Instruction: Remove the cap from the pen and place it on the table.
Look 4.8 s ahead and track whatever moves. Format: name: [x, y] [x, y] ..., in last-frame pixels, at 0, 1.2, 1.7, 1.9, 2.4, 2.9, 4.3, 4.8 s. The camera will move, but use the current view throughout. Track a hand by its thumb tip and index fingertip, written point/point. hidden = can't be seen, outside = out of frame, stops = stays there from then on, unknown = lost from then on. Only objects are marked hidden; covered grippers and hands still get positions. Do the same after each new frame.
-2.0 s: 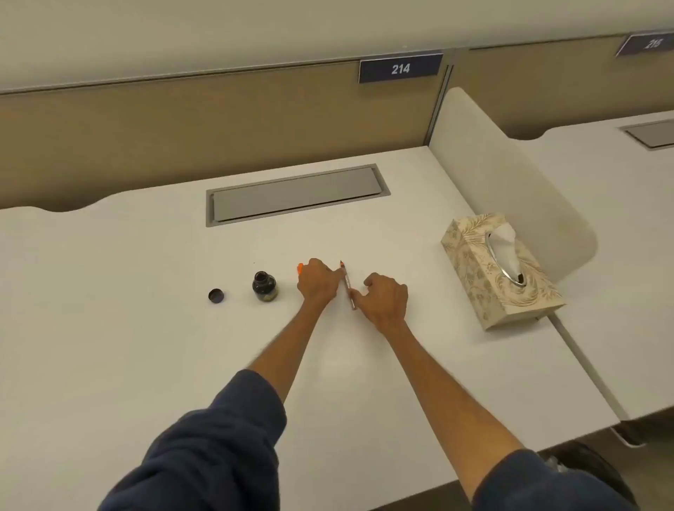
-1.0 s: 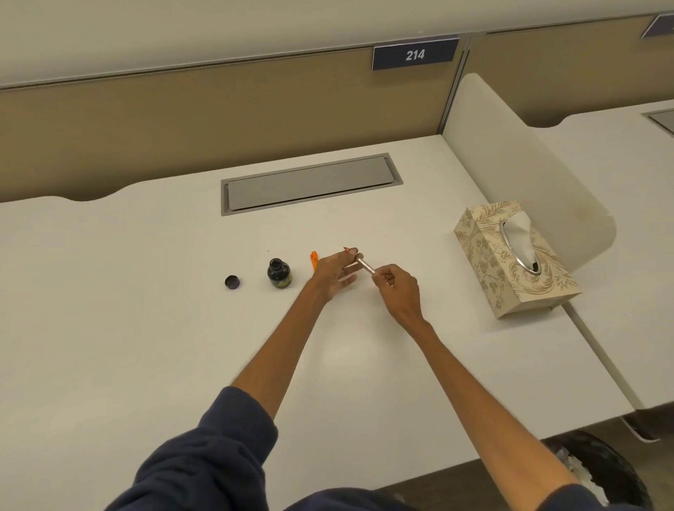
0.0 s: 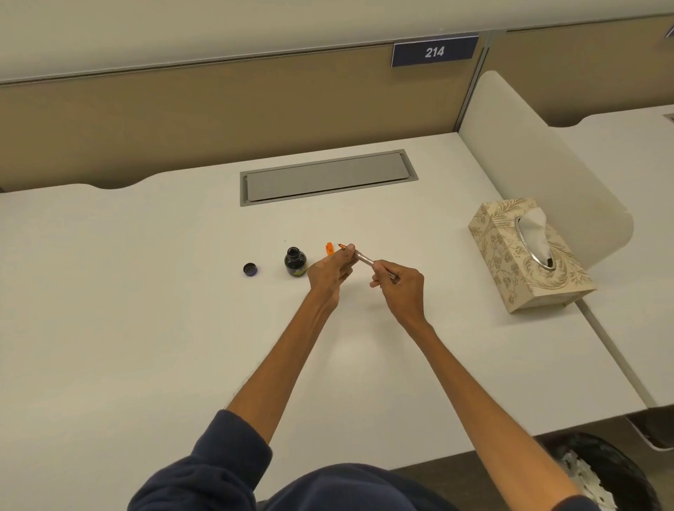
fountain pen nib section with red-tipped converter: [358, 255] [349, 258] [347, 256] [346, 255] [344, 253] stops
slim silvery pen barrel: [379, 268] [371, 265] [369, 262] [369, 261] [366, 259] [366, 260] [361, 260] [358, 260]
left hand: [356, 250]/[355, 252] [348, 251]/[349, 255] [345, 250]/[346, 254] [345, 248]/[345, 251] [340, 248]/[341, 249] stops
right hand: [378, 266]/[372, 266] [376, 265]/[374, 263] [375, 262]/[372, 262] [371, 261]/[369, 264] [371, 259]/[370, 256] [371, 254]/[366, 264] [366, 253]/[361, 264] [364, 257]/[360, 262]

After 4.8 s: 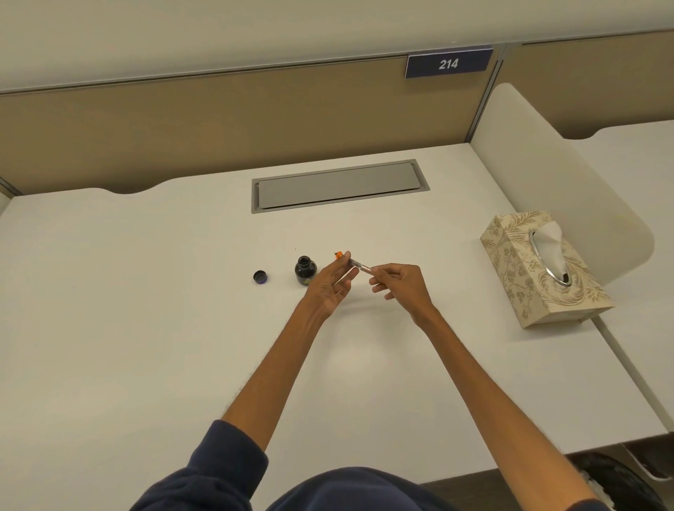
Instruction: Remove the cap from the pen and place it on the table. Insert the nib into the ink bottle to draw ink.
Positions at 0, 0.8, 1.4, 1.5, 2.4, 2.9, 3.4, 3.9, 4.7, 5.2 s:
fountain pen nib section with red-tipped converter: [353, 262] [336, 261] [340, 290] [342, 293] [343, 286] [342, 258] [323, 234] [300, 234] [298, 242] [301, 248]
slim silvery pen barrel: [370, 271] [385, 273] [391, 272] [389, 274] hidden hidden [380, 295] stops
left hand: [351, 255]/[352, 258] [327, 251]/[329, 256] [342, 271]/[338, 277] [345, 273]/[341, 280] [338, 269]/[339, 279] [328, 254]/[330, 256] [291, 264]/[289, 266] [292, 242]/[296, 238] [300, 249]/[298, 247] [304, 254]/[301, 250]
right hand: [376, 269]/[371, 273] [382, 277]/[381, 273] [393, 274]/[393, 278] [391, 277]/[391, 281] [375, 278]/[379, 284] [361, 262]/[360, 260] [348, 222]/[346, 217] [307, 212]/[302, 209] [297, 220]/[291, 219] [300, 227]/[294, 227]

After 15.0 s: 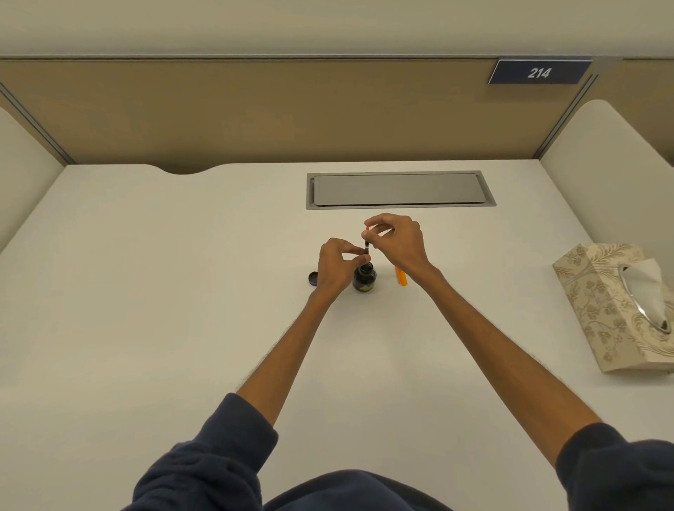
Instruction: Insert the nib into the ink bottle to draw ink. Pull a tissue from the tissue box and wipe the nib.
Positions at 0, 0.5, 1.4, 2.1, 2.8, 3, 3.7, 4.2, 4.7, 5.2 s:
fountain pen nib section with red-tipped converter: [366, 253] [367, 253] [379, 247] [421, 260] [453, 276] [447, 279] [438, 294] [440, 300] [452, 305] [475, 305]
slim silvery pen barrel: hidden hidden [461, 317] [461, 317] [461, 317] [461, 317] [467, 309] [495, 313] [520, 319] [548, 333]
left hand: [368, 254]/[365, 251] [368, 256]/[365, 252] [365, 253]/[363, 252] [414, 258]/[417, 262] [458, 268]/[451, 268] [452, 270]/[445, 268] [440, 283]/[437, 280] [445, 290]/[438, 285] [458, 295]/[450, 291] [481, 294]/[474, 290]
right hand: [365, 233]/[365, 230] [367, 233]/[369, 233] [391, 225]/[393, 225] [444, 278]/[441, 274] [481, 297]/[470, 308] [487, 301]/[482, 306] [456, 317]/[456, 320] [476, 316]/[472, 322] [488, 317]/[484, 320] [546, 293]/[546, 295]

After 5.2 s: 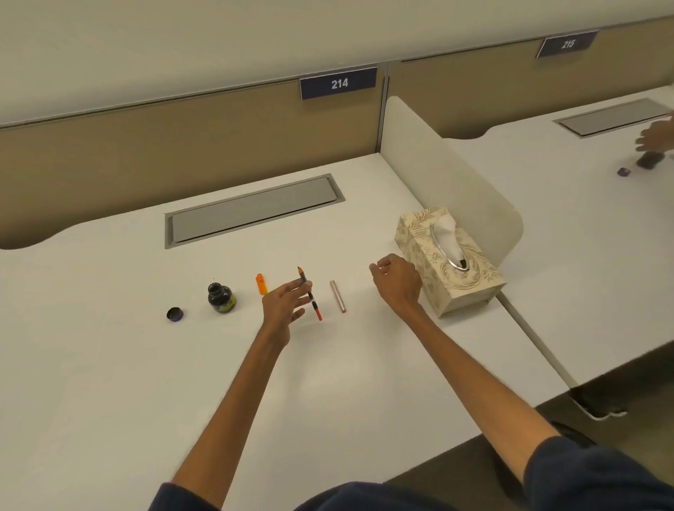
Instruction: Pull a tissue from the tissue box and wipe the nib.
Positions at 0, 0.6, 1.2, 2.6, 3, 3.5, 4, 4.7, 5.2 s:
fountain pen nib section with red-tipped converter: [310, 294] [333, 284] [336, 286] [343, 294] [343, 291] [345, 296] [349, 299] [349, 291] [349, 291]
white tissue: [447, 232] [449, 230] [370, 251] [361, 255] [347, 258] [343, 267] [361, 244] [349, 257] [348, 251]
left hand: [310, 283]/[307, 281] [334, 274]/[333, 272] [338, 276]/[341, 272] [345, 282]/[353, 284] [345, 279]/[352, 279] [347, 285]/[353, 287] [350, 289]/[356, 291] [350, 279]/[358, 282] [350, 280]/[357, 283]
right hand: [375, 265]/[380, 266] [456, 243]/[461, 240] [385, 251]/[384, 236] [381, 258]/[367, 248] [359, 258]/[359, 246] [354, 262]/[351, 259] [370, 241]/[369, 235] [364, 255]/[359, 250] [355, 261]/[345, 256]

